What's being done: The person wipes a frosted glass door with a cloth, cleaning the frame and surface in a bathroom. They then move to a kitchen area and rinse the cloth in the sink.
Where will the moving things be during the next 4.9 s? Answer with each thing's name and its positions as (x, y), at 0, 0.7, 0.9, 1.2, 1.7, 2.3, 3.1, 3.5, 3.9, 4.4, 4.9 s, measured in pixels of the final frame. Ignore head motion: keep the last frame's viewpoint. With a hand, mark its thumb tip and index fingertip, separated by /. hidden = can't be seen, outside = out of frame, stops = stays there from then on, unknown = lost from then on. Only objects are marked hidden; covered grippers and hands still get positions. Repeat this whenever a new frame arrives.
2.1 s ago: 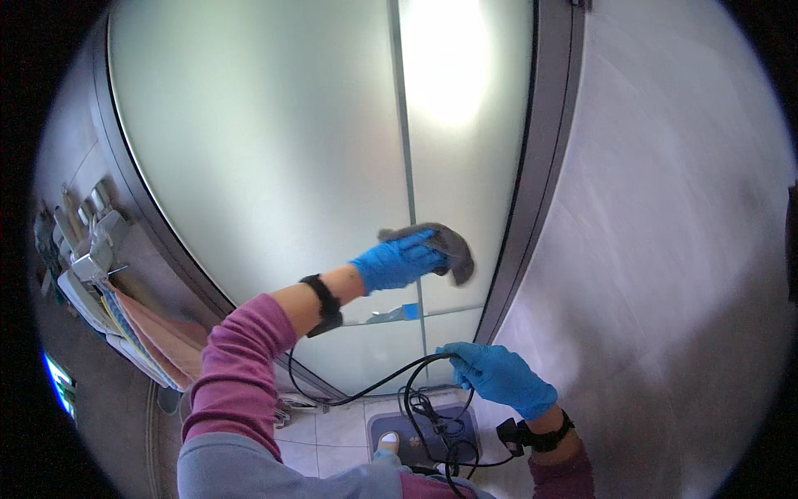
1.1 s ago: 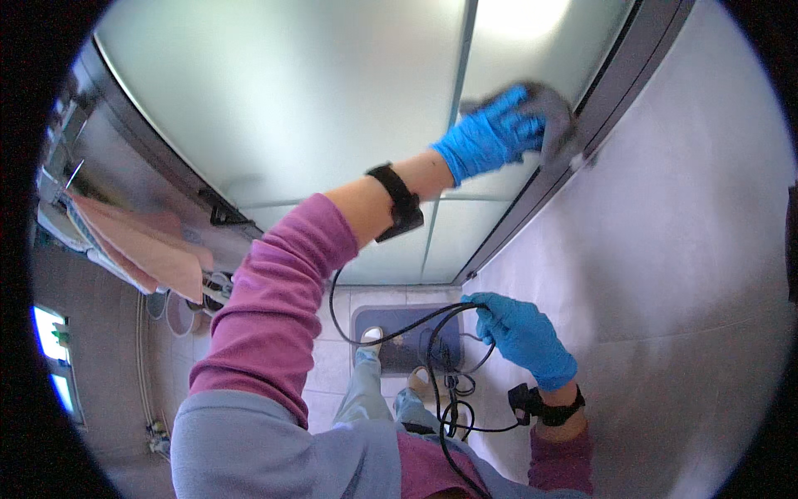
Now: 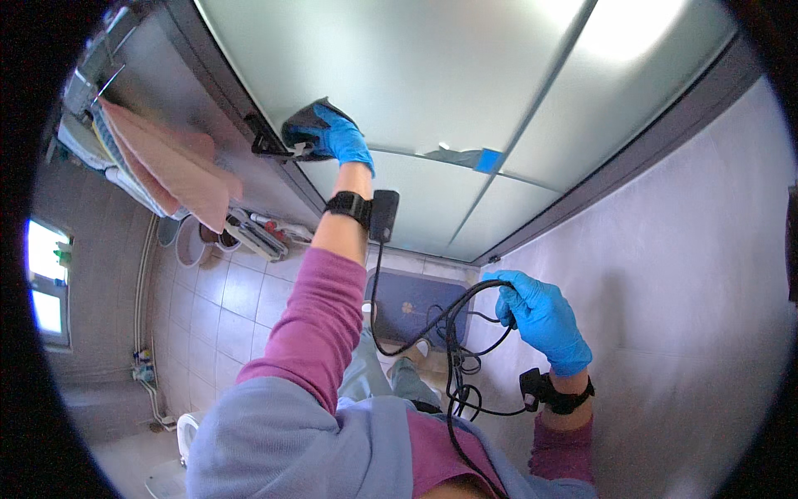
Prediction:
gray cleaning cloth: (307, 128) (503, 162) (580, 180) (519, 134) (509, 188) (667, 148) (716, 139) (572, 207) (432, 240) (276, 278) (205, 251)
left hand: (315, 107)/(291, 121) (532, 165)/(526, 152) (575, 168)/(577, 173) (512, 138)/(529, 121) (498, 202)/(524, 205) (638, 141)/(659, 155) (703, 127)/(738, 126) (548, 211)/(572, 214) (438, 254)/(436, 253) (276, 280)/(289, 268) (199, 255)/(213, 227)
right hand: (509, 296)/(490, 277) (548, 314)/(536, 305) (552, 315)/(541, 305) (545, 320)/(540, 304) (535, 323)/(528, 309) (555, 320)/(549, 301) (548, 323)/(543, 302) (537, 328)/(529, 313) (520, 330)/(514, 316) (335, 277)/(329, 258) (251, 290)/(252, 282)

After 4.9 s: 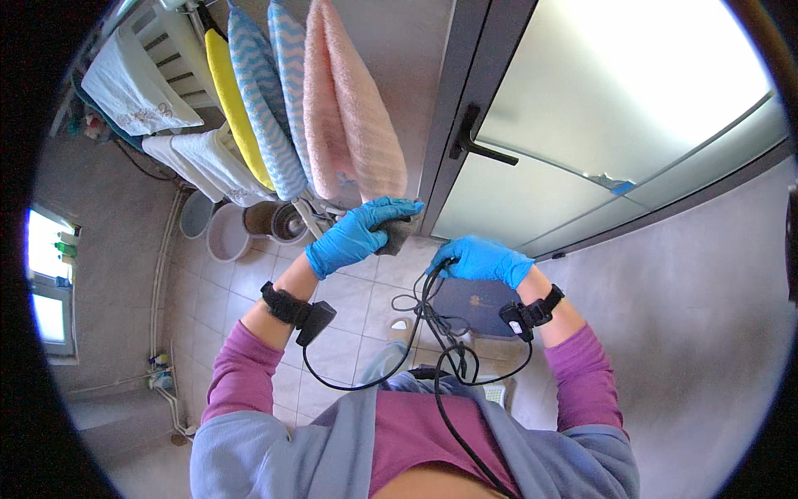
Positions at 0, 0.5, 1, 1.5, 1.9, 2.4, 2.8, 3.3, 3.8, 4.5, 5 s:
gray cleaning cloth: (394, 233) (385, 244) (373, 257) (355, 246) (356, 255) (406, 259) (523, 247) (606, 179) (615, 161) (638, 187) (641, 186)
frosted glass door: (605, 119) (605, 119) (605, 119) (611, 120) (602, 219) (620, 299) (634, 333) (649, 342) (640, 369) (633, 359) (646, 344)
left hand: (377, 238)/(417, 208) (370, 254)/(401, 218) (363, 269)/(387, 228) (342, 255)/(374, 223) (341, 256)/(379, 243) (397, 257)/(434, 255) (514, 237)/(544, 247) (601, 177)/(621, 181) (613, 158)/(624, 173) (638, 180)/(641, 197) (641, 181)/(643, 194)
right hand: (440, 275)/(431, 268) (492, 167)/(494, 145) (458, 166)/(456, 163) (462, 200)/(466, 197) (508, 291)/(515, 282) (488, 393)/(494, 374) (529, 387)/(564, 374) (535, 408)/(528, 417) (500, 413)/(496, 421) (483, 350)/(479, 358) (500, 328)/(497, 337)

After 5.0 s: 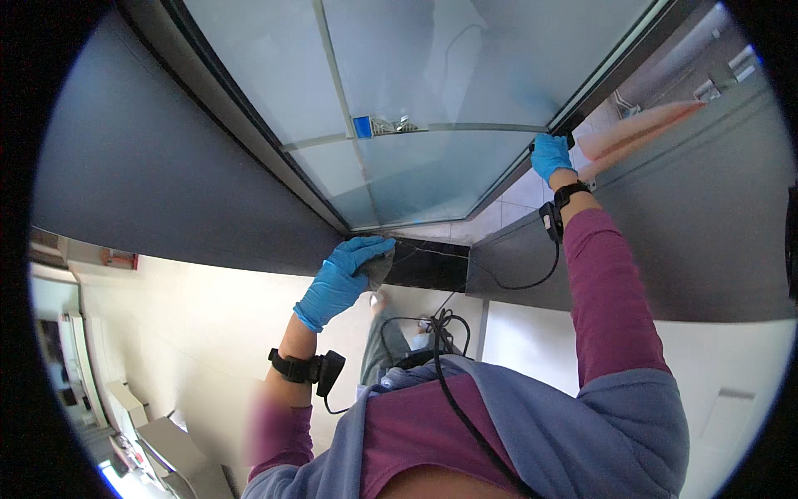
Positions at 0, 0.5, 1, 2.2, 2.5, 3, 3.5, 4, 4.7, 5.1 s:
gray cleaning cloth: (378, 266) (369, 278) (356, 271) (443, 384) (433, 431) (410, 437) (411, 445) (434, 449) (434, 444) (454, 440)
frosted glass door: (430, 81) (436, 90) (434, 99) (487, 206) (487, 206) (487, 206) (487, 206) (487, 206) hidden hidden
left hand: (364, 279)/(390, 248) (364, 293)/(394, 271) (354, 289)/(383, 270) (451, 402)/(470, 405) (437, 447)/(448, 461) (411, 448)/(421, 464) (419, 449)/(430, 460) (440, 453)/(446, 451) (431, 445)/(433, 442) (440, 430)/(447, 429)
right hand: (537, 153)/(538, 148) (533, 166)/(539, 151) (532, 167)/(539, 158) (490, 423)/(490, 414) (434, 471)/(438, 465) (404, 446)/(412, 442) (395, 468)/(401, 466) (411, 484)/(415, 480) (416, 483)/(423, 478) (422, 488)/(430, 483)

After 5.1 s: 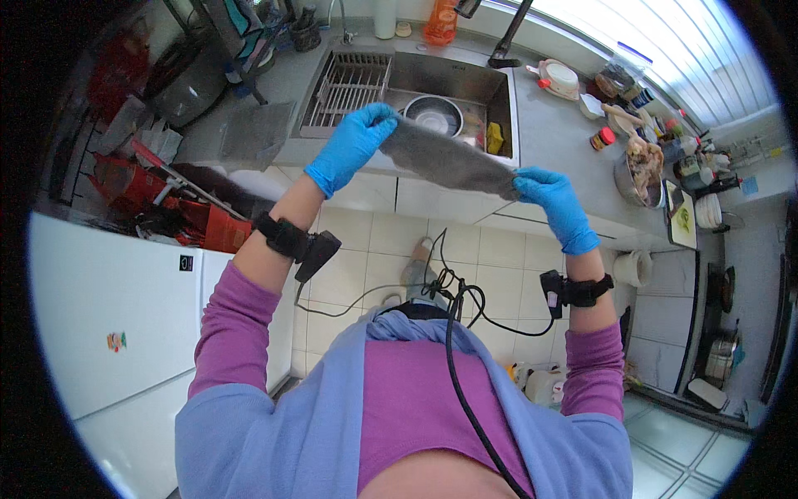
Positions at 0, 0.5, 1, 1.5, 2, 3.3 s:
gray cleaning cloth: (444, 161) (398, 154) (395, 166) (395, 166) (395, 166) (384, 170)
left hand: (393, 124)/(398, 123) (348, 103)/(364, 100) (366, 118)/(366, 100) (351, 182)/(360, 171) (338, 187)/(349, 177) (378, 162)/(390, 160)
right hand: (516, 183)/(508, 177) (477, 145)/(469, 145) (459, 139)/(456, 131) (441, 175)/(438, 171) (450, 184)/(448, 179) (453, 197)/(449, 189)

